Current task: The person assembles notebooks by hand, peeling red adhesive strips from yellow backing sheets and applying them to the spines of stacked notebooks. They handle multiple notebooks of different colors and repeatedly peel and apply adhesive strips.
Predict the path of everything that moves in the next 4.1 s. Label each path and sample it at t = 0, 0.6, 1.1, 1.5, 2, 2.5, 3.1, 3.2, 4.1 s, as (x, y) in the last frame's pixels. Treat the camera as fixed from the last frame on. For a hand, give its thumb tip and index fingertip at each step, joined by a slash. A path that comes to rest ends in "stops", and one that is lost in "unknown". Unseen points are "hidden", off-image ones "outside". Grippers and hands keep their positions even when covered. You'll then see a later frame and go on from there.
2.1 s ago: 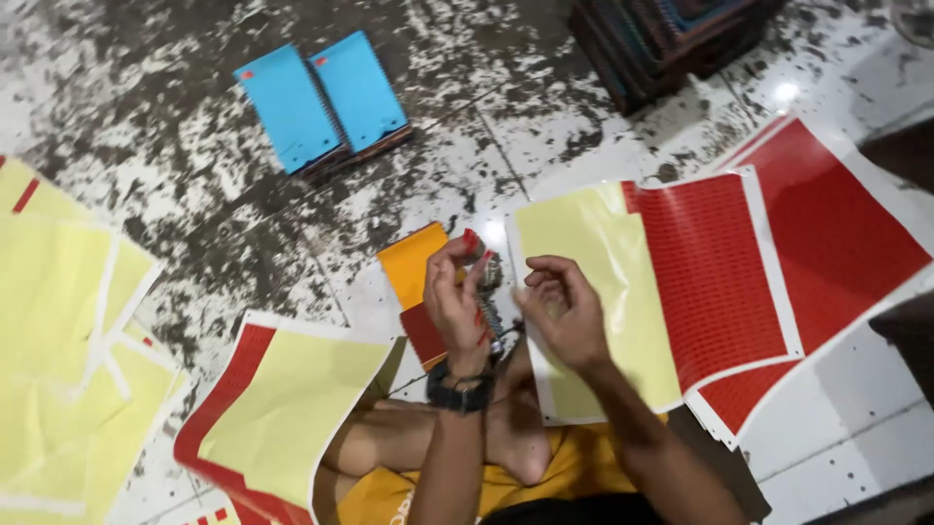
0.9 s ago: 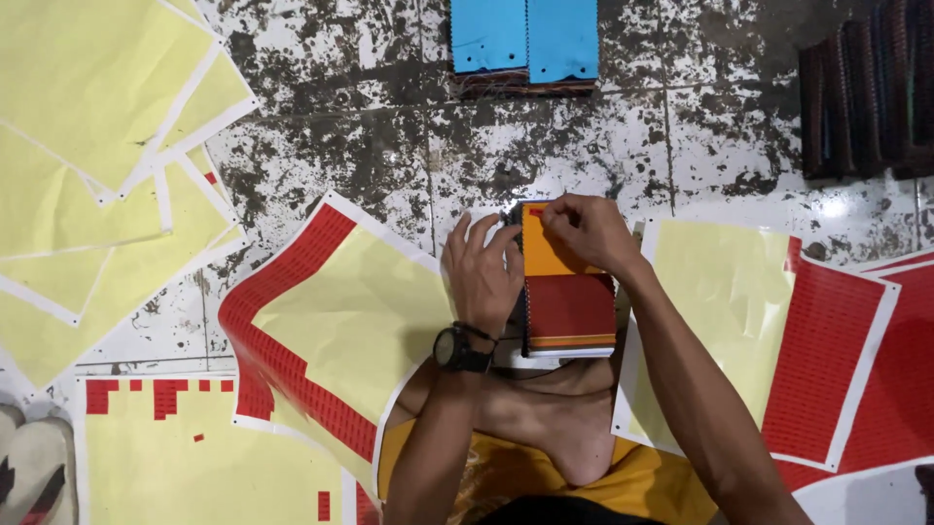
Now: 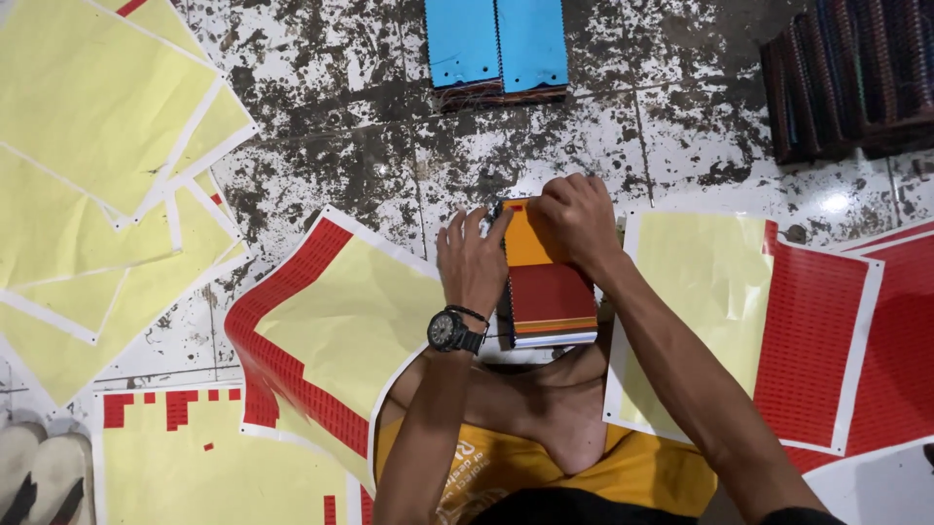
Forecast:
small red sticker: hidden hidden (511, 239) (529, 254) (522, 219) (514, 209) hidden hidden hidden
small red sticker: hidden hidden hidden hidden hidden hidden hidden (486, 220) (515, 221)
left hand: (490, 239)/(510, 210) (480, 238)/(491, 214) (499, 242)/(506, 215) (521, 260)/(528, 232) (499, 254)/(492, 213) (498, 236)/(514, 213) (474, 231)/(476, 204) (470, 228)/(470, 201) (492, 222)/(500, 201)
right hand: (538, 207)/(536, 206) (544, 213)/(542, 208) (546, 277)/(540, 266) (549, 266)/(544, 261) (542, 228)/(538, 231) (525, 219)/(530, 223) (532, 215)/(541, 218) (542, 228)/(550, 235) (533, 229)/(528, 229)

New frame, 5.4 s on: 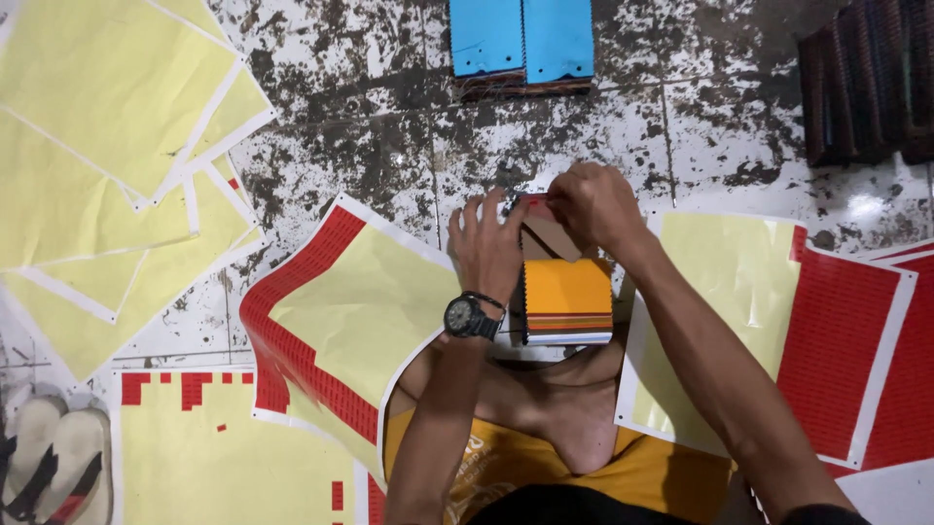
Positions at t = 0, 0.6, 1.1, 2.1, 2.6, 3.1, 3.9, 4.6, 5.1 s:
left hand: (503, 223)/(523, 203) (496, 223)/(497, 184) (497, 215)/(514, 199) (507, 223)/(527, 208) (505, 193)/(514, 184) (485, 188)/(493, 184) (507, 221)/(525, 208) (491, 218)/(501, 195) (520, 173)/(542, 174)
right hand: (556, 203)/(557, 194) (554, 237)/(552, 232) (544, 211)/(543, 214) (550, 196)/(557, 202) (548, 251)/(544, 237) (542, 237)/(536, 239) (543, 206)/(542, 204) (558, 211)/(565, 209) (547, 251)/(541, 248)

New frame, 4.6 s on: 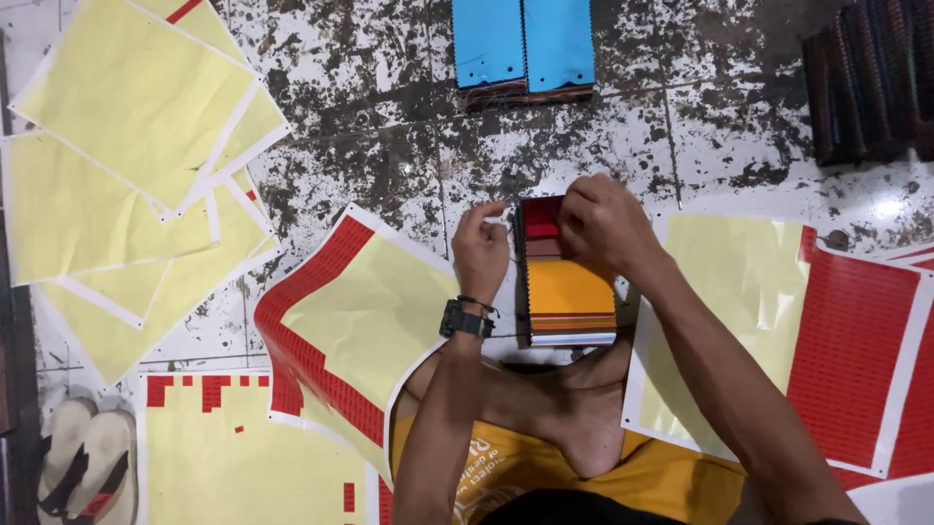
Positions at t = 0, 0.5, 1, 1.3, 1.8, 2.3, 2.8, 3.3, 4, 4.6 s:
yellow backing sheet half covered in red stickers: (781, 340) (781, 340) (781, 340) (781, 340) (781, 340) (781, 340) (781, 340) (781, 340) (781, 340) (765, 360)
left hand: (496, 227)/(505, 205) (523, 183)/(546, 183) (495, 219)/(499, 211) (497, 230)/(506, 218) (508, 228)/(528, 211) (507, 212)/(526, 197) (529, 201)/(538, 212) (518, 186)/(543, 216) (535, 229)/(537, 213) (733, 295)/(746, 282)
right hand: (562, 220)/(568, 217) (549, 259)/(543, 256) (544, 218)/(543, 219) (541, 213)/(545, 215) (556, 208)/(554, 177) (555, 204)/(560, 210) (573, 255)/(551, 216) (568, 259)/(564, 239) (541, 328)/(556, 306) (788, 263)/(809, 269)

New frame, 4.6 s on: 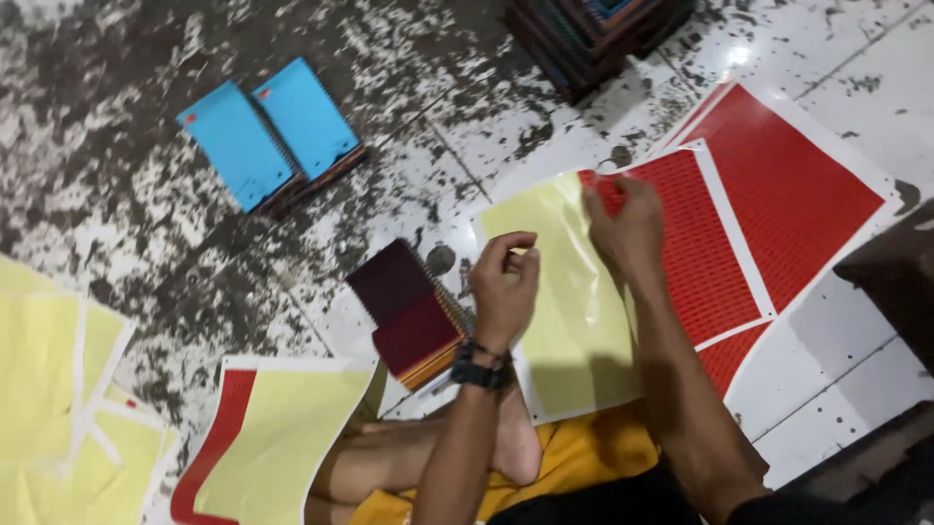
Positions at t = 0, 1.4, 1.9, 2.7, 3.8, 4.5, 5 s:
small red sticker: hidden (551, 203) (523, 207) (521, 183) (521, 170) (493, 200) (490, 208)
small red sticker: hidden (573, 195) (543, 214) (538, 184) (550, 188) (514, 212) (508, 217)
small red sticker: hidden hidden hidden (558, 196) (563, 207) (528, 223) (521, 226)
left hand: (533, 254)/(534, 239) (561, 224)/(549, 210) (543, 227)/(522, 212) (556, 208)/(518, 189) (570, 217)/(526, 188) (530, 229)/(491, 207) (523, 235)/(489, 214)
right hand: (582, 198)/(608, 191) (574, 216)/(580, 209) (552, 209)/(577, 193) (565, 214)/(573, 188) (569, 211)/(569, 206) (557, 196)/(569, 190) (552, 201)/(556, 196)

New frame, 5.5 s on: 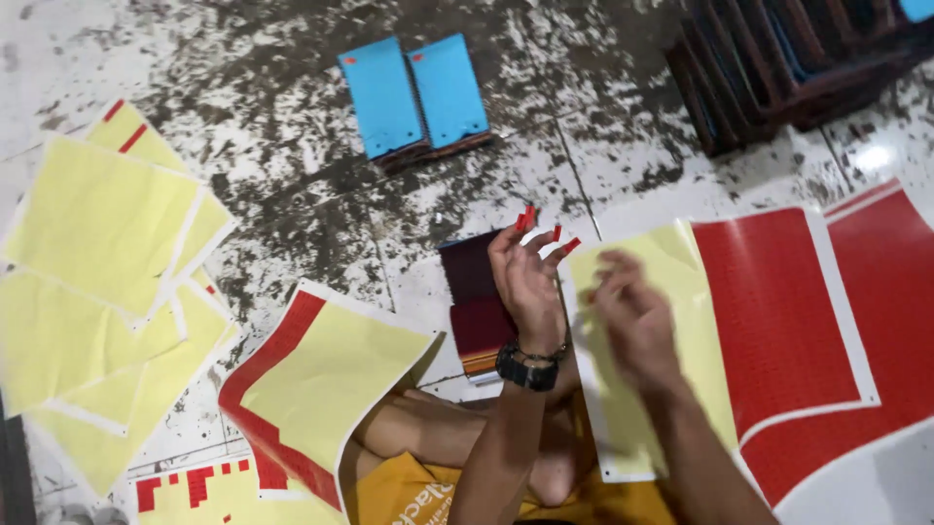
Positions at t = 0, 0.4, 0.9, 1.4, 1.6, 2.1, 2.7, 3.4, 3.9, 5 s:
small red sticker: (521, 222) (448, 296) (413, 319) (459, 262) (443, 255) hidden hidden hidden hidden hidden
small red sticker: (530, 213) (437, 267) (388, 279) hidden hidden hidden hidden (444, 262) (455, 249) hidden
left hand: (520, 247)/(520, 226) (411, 292)/(447, 296) (379, 309)/(412, 318) (404, 296)/(397, 278) (427, 290)/(423, 276) (435, 269)/(443, 253) (425, 270)/(431, 251) (436, 281)/(435, 246) (427, 274)/(421, 246) (437, 274)/(443, 251)
right hand: (598, 296)/(603, 300) (483, 301)/(486, 285) (434, 325)/(432, 319) (472, 267)/(475, 265) (456, 257)/(457, 257) (457, 249)/(462, 250) (463, 235)/(474, 241) (461, 265)/(459, 266) (464, 253)/(465, 255) (473, 245)/(474, 244)

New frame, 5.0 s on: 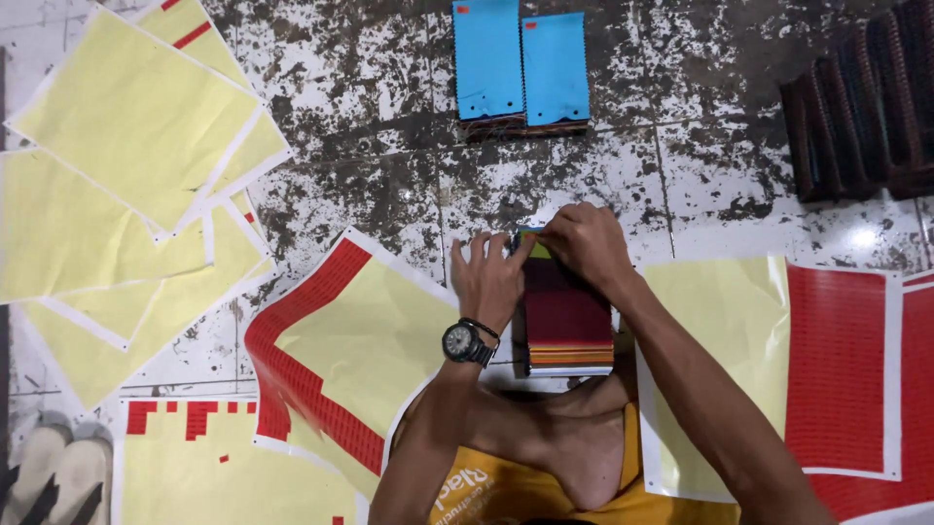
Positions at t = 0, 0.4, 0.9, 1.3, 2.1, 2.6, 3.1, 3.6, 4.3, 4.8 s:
small red sticker: hidden hidden (528, 259) (539, 242) (542, 240) (543, 239) (541, 238) (538, 237) (538, 241) hidden
left hand: (512, 259)/(528, 237) (504, 262)/(512, 225) (512, 262)/(518, 230) (502, 260)/(518, 249) (512, 256)/(526, 237) (505, 257)/(517, 244) (512, 257)/(530, 240) (515, 257)/(532, 239) (493, 257)/(511, 234) (494, 251)/(496, 224)
right hand: (548, 236)/(549, 235) (563, 287)/(561, 282) (549, 266)/(548, 264) (546, 251)/(546, 250) (547, 251)/(547, 240) (555, 256)/(545, 248) (553, 255)/(541, 246) (573, 239)/(566, 219) (558, 238)/(557, 238) (554, 287)/(556, 278)

